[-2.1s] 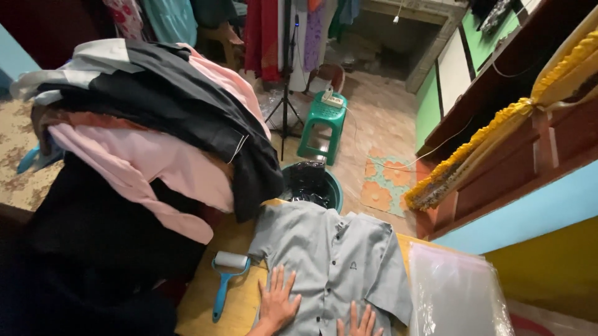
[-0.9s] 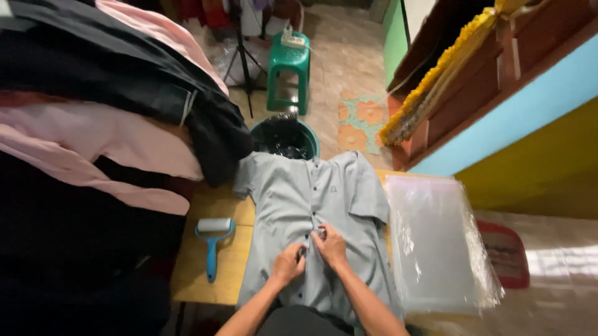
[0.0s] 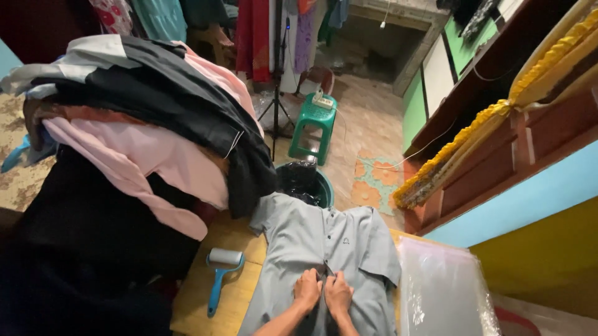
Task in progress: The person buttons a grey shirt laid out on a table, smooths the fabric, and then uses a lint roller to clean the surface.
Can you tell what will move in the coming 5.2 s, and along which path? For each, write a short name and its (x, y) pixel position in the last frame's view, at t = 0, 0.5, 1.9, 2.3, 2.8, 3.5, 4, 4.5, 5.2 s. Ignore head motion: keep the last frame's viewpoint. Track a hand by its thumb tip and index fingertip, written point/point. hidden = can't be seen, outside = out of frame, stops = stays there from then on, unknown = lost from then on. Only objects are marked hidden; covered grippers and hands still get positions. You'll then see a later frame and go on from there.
left hand: (322, 281)/(315, 277) (318, 285)/(312, 284) (323, 285)/(325, 284) (321, 285)/(323, 282) (325, 279)/(322, 279) (321, 278)/(319, 278) (322, 280)/(323, 277) (308, 293)/(306, 268) (316, 283)/(316, 273)
right hand: (332, 277)/(332, 275) (328, 290)/(330, 291) (324, 286)/(325, 285) (328, 288)/(321, 285) (323, 282)/(321, 285) (325, 283)/(323, 281) (326, 283)/(323, 284) (330, 312)/(340, 289) (319, 305)/(335, 294)

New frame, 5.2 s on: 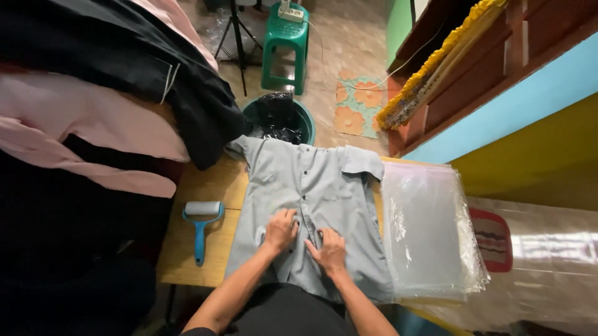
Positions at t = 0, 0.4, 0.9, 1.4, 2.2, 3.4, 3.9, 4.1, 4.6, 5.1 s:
left hand: (298, 223)/(296, 213) (298, 227)/(296, 227) (302, 224)/(299, 226) (303, 223)/(301, 225) (300, 224)/(299, 227) (300, 223)/(299, 225) (301, 222)/(301, 225) (297, 224)/(299, 232) (299, 223)/(296, 225) (298, 223)/(292, 227)
right hand: (303, 242)/(317, 231) (315, 242)/(315, 223) (310, 224)/(314, 224) (305, 230)/(305, 235) (302, 223)/(303, 219) (301, 225)/(303, 228) (305, 223)/(301, 227) (302, 226)/(301, 228) stops

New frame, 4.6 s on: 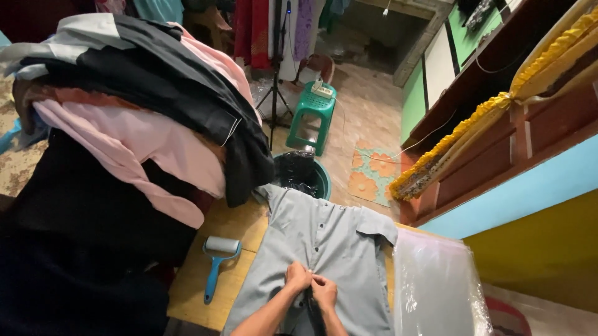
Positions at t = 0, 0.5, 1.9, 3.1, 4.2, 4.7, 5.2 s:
grey button-up shirt: (315, 259) (314, 260) (322, 241) (323, 252) (320, 252) stops
left hand: (310, 270)/(307, 272) (310, 271)/(303, 274) (303, 276)/(301, 247) (264, 298)/(271, 286) (289, 315)/(286, 308) (257, 311)/(270, 288) (254, 307)/(256, 287)
right hand: (308, 277)/(309, 276) (311, 276)/(312, 275) (317, 287)/(336, 261) (348, 308)/(348, 307) (330, 315)/(345, 334) (319, 274)/(323, 278) (307, 270)/(321, 280)

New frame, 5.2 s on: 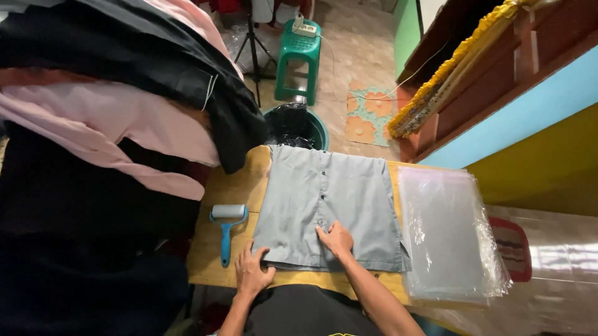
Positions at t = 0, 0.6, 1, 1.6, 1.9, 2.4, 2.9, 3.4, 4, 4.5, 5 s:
left hand: (270, 268)/(269, 249) (243, 263)/(251, 263) (284, 251)/(285, 244) (320, 225)/(319, 224) (324, 225)/(321, 226) (321, 223)/(321, 224) (320, 223)/(320, 227) (323, 220)/(321, 231) (321, 221)/(321, 224) (317, 218)/(316, 218) (320, 222)/(320, 220)
right hand: (317, 227)/(331, 234) (315, 231)/(327, 244) (327, 230)/(326, 225) (323, 227)/(323, 225) (325, 223)/(326, 223) (324, 223)/(324, 223) (321, 224)/(322, 225) (324, 227)/(321, 226) (326, 225)/(322, 227) (319, 221)/(320, 221) (324, 226)/(323, 228)

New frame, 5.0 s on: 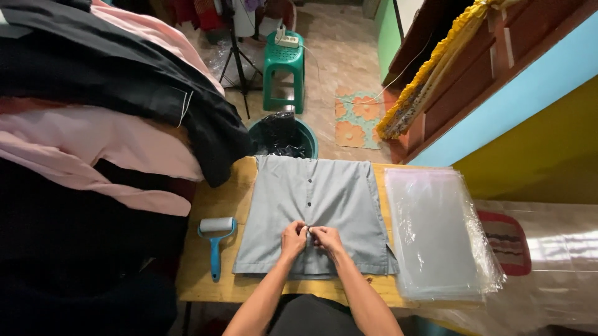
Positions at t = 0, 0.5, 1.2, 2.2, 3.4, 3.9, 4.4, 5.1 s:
grey button-up shirt: (312, 213) (311, 215) (309, 240) (308, 251) outside outside outside (314, 238)
left hand: (305, 226)/(305, 224) (274, 248)/(262, 227) (261, 315)/(258, 302) (274, 316)/(273, 310) outside outside outside (273, 154)/(270, 150)
right hand: (310, 231)/(310, 232) (354, 246)/(367, 234) (364, 330)/(366, 328) (335, 206)/(357, 187) outside outside outside (360, 188)/(367, 170)

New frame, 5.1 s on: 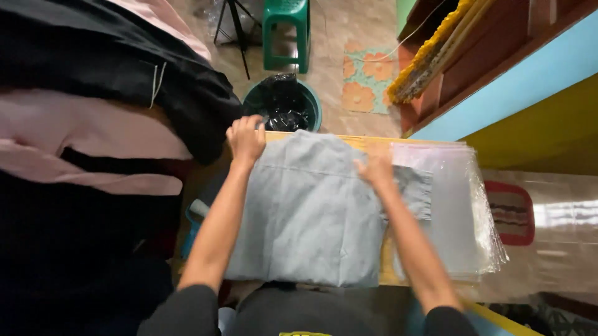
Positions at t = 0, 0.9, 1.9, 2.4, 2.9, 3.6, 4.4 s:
blue lint roller: (194, 222) (218, 210) (453, 221) (447, 221) stops
left hand: (261, 126)/(258, 122) (231, 223)/(226, 225) (279, 202)/(263, 187) (211, 198)/(202, 195) (221, 185)/(214, 176) (266, 159)/(261, 141) (260, 137)/(257, 129)
right hand: (356, 163)/(365, 142) (331, 217)/(340, 200) (442, 221)/(447, 231) (435, 224)/(454, 232) (361, 189)/(372, 176) (332, 158)/(339, 144) (332, 145)/(335, 142)

